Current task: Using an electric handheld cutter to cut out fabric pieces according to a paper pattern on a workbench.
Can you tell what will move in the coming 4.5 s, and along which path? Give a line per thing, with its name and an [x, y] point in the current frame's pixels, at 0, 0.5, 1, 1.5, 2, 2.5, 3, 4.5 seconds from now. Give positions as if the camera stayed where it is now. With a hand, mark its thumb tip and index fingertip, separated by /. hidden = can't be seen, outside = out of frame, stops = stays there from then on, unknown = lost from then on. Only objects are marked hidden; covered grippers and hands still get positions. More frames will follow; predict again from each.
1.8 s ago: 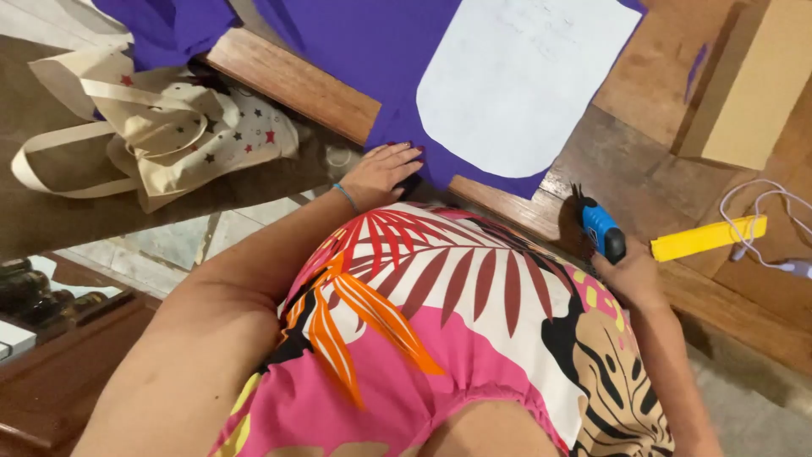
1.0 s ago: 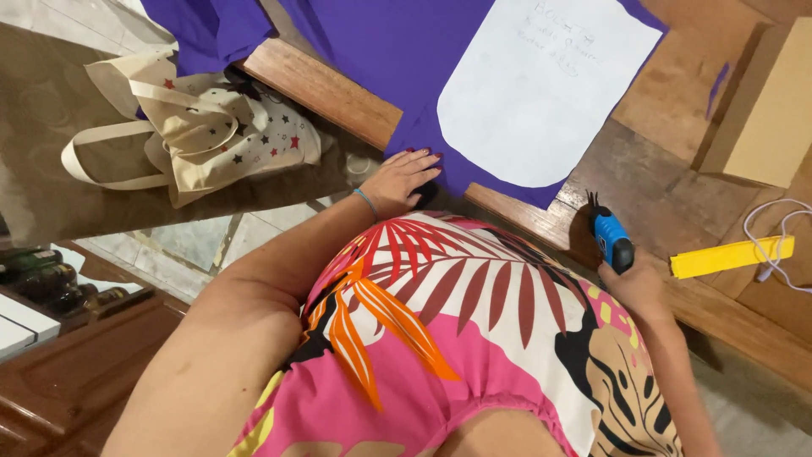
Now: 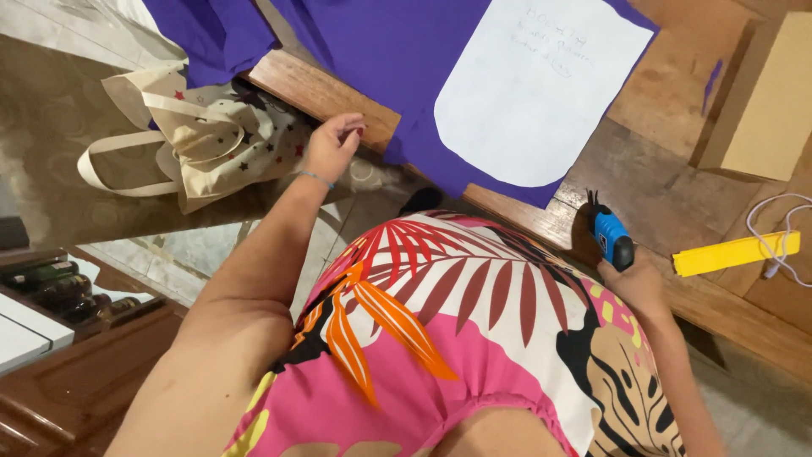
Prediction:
blue and black electric cutter: [612, 236] [627, 225] [549, 242] [429, 217] [410, 199] [416, 198] [409, 188] [393, 129]
left hand: [354, 135]/[362, 117] [369, 144]/[377, 133] [380, 157]/[406, 132] [396, 158]/[416, 142] [411, 144]/[415, 143] [376, 114]/[389, 97] [318, 66]/[328, 24] [314, 66]/[325, 25]
right hand: [601, 262]/[613, 260] [614, 249]/[623, 251] [525, 270]/[550, 275] [406, 236]/[434, 239] [385, 216]/[411, 225] [395, 214]/[419, 224] [391, 202]/[405, 215] [385, 143]/[381, 155]

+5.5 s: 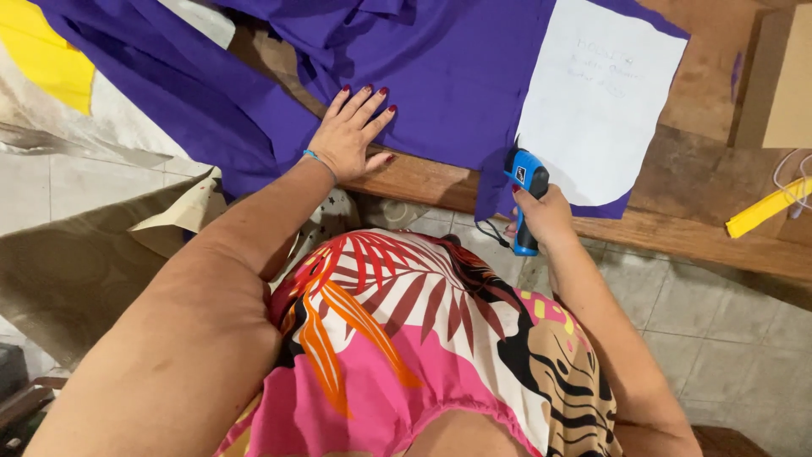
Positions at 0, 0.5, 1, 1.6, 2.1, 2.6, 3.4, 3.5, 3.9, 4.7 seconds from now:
blue and black electric cutter: [527, 178] [531, 150] [538, 115] [544, 83] [552, 47] outside outside outside outside [729, 112]
left hand: [392, 156]/[393, 109] [389, 157]/[392, 108] [389, 158]/[394, 109] [388, 159]/[392, 110] [388, 159]/[390, 111] [387, 159]/[389, 111] [391, 157]/[392, 113] [393, 156]/[394, 111] [390, 156]/[399, 118] [589, 177]/[610, 129]
right hand: [517, 191]/[521, 201] [519, 166]/[526, 172] [522, 132]/[531, 140] [530, 98]/[542, 106] [530, 66]/[543, 74] [533, 19]/[551, 28] outside outside [797, 293]/outside [733, 142]/[749, 122]

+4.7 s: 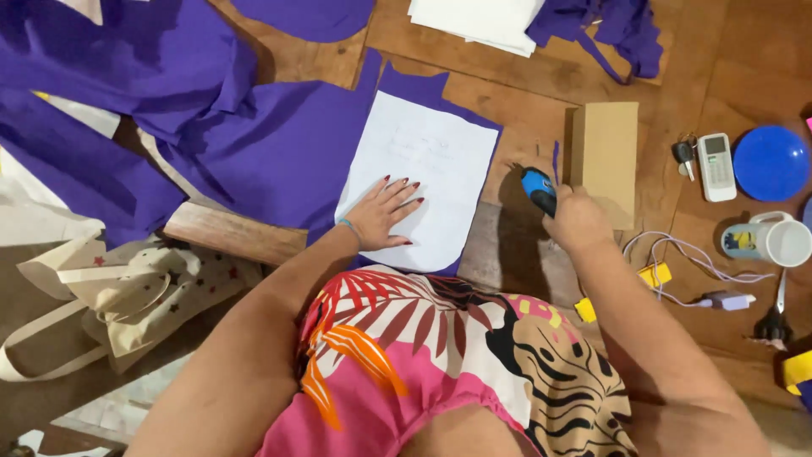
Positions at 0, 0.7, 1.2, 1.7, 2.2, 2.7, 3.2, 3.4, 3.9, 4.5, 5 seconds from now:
blue and black electric cutter: [539, 190] [540, 137] [540, 132] [548, 145] [553, 138] [539, 184] [545, 170] [548, 158] [546, 138] [541, 134] [538, 133]
right hand: [545, 219]/[563, 201] [552, 166]/[555, 144] [560, 151]/[552, 138] [556, 160]/[557, 154] [561, 154]/[564, 148] [547, 198]/[549, 197] [550, 183]/[551, 182] [552, 172]/[555, 169] [566, 156]/[561, 137] [563, 153]/[558, 137] [560, 150]/[555, 136]

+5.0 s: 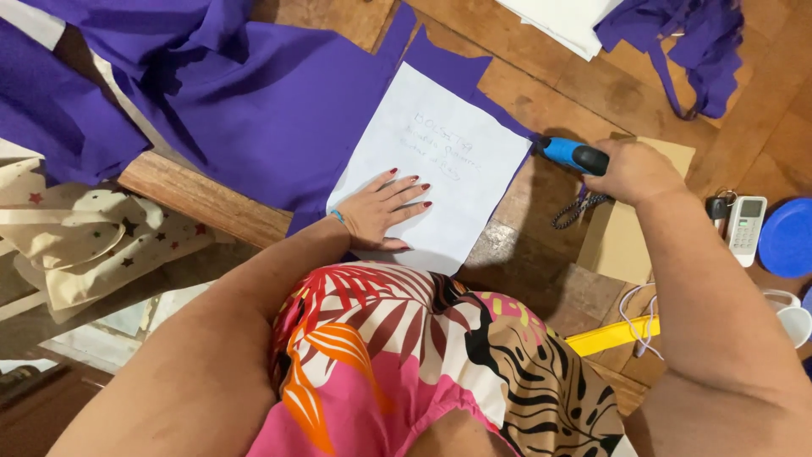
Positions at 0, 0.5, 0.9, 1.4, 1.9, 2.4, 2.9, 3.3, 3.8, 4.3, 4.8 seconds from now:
blue and black electric cutter: [571, 155] [560, 149] [554, 144] [537, 135] [526, 126] [511, 116] [498, 108] [482, 100] [461, 91] [441, 78] [426, 66]
right hand: [590, 183]/[588, 162] [580, 176]/[584, 160] [577, 169]/[580, 154] [558, 161]/[565, 146] [536, 154]/[554, 124] [522, 147]/[542, 114] [506, 137]/[527, 105] [492, 132]/[513, 99] [476, 123]/[493, 89] [459, 110]/[475, 75] [444, 97]/[457, 63]

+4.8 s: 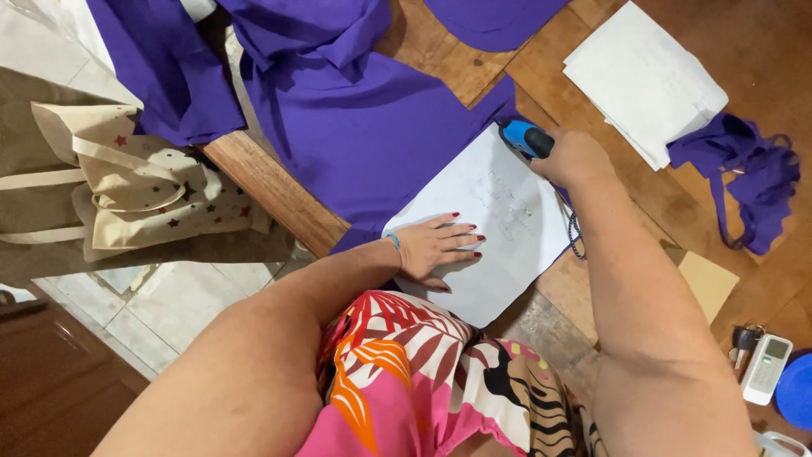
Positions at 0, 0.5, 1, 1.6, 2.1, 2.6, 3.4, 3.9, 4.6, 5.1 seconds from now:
blue and black electric cutter: [525, 137] [526, 136] [531, 140] [540, 122] [548, 250] [516, 272] [521, 279] [521, 279] [567, 282] [642, 318]
purple fabric piece cut to pattern shape: hidden hidden hidden hidden hidden hidden [583, 245] [583, 245] [583, 245] [429, 311]
narrow purple fabric offcut: [511, 109] [511, 109] [511, 109] [511, 109] [511, 109] [511, 109] [665, 154] [723, 141] hidden hidden
right hand: [531, 167]/[547, 141] [523, 167]/[541, 140] [526, 167]/[542, 140] [531, 151]/[551, 125] [532, 275]/[564, 257] [517, 267]/[545, 243] [705, 152]/[706, 164] [572, 218]/[578, 216] [546, 308]/[581, 303] [581, 335]/[627, 336]

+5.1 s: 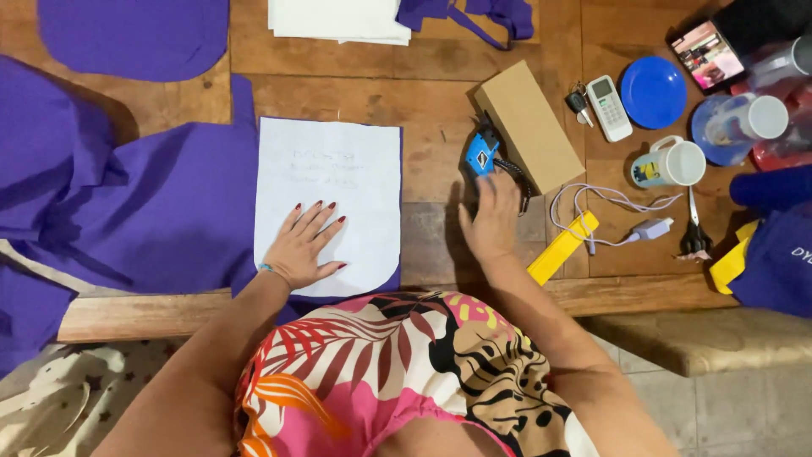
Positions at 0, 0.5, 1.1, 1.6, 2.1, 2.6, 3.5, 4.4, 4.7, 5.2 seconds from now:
blue and black electric cutter: [482, 155] [484, 172] [482, 164] [503, 224] [607, 340] [622, 380] [602, 346] [524, 243] stops
white paper pattern with handwriting: [329, 206] [331, 198] [341, 197] [359, 193] [356, 156] [365, 158] [376, 188] [376, 197] [383, 199] [383, 193]
purple fabric piece cut to pattern shape: [332, 294] [347, 301] [362, 297] [369, 293] [399, 253] [450, 214] [479, 173] [469, 169] [473, 174] [475, 165]
left hand: [345, 264]/[347, 219] [345, 264]/[344, 220] [373, 244]/[355, 207] [359, 213]/[366, 173] [365, 174]/[353, 136] [356, 172]/[350, 131] [355, 267]/[348, 228] [398, 123]/[402, 109] [416, 128]/[412, 109] [411, 116]/[403, 115]
right hand: [463, 205]/[479, 178] [427, 266]/[415, 243] [485, 201]/[490, 178] [503, 247]/[505, 226] [596, 372]/[595, 351] [609, 416]/[608, 397] [601, 391]/[595, 364] [508, 278]/[545, 244] [472, 230]/[477, 212] [459, 201]/[468, 206]

